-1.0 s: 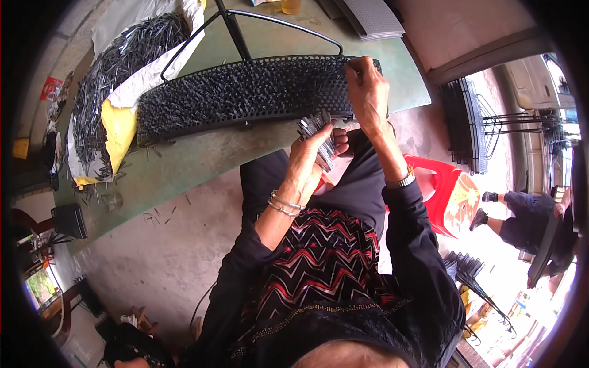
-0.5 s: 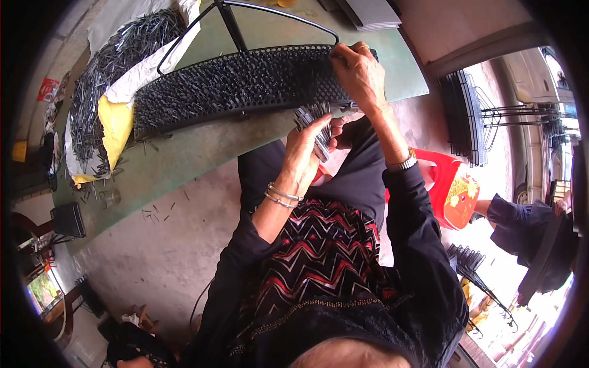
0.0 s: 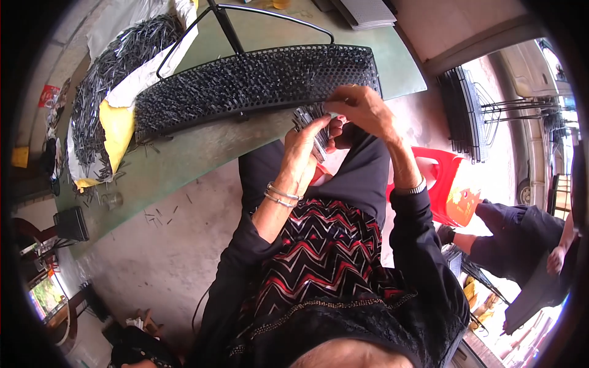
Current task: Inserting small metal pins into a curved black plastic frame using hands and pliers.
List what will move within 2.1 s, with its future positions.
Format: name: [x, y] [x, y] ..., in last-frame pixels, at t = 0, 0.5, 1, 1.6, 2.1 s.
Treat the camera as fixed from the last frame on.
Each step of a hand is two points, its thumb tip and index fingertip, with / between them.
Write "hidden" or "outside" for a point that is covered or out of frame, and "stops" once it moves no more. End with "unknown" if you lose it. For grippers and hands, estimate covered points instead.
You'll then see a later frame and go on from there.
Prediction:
small metal pin: [323, 108] [348, 64] [325, 65] hidden hidden
small metal pin: hidden hidden hidden [334, 94] [342, 68]
right hand: [331, 101]/[331, 99] [338, 56]/[340, 55] [326, 66]/[327, 60] [338, 86]/[338, 83] [331, 60]/[333, 58]

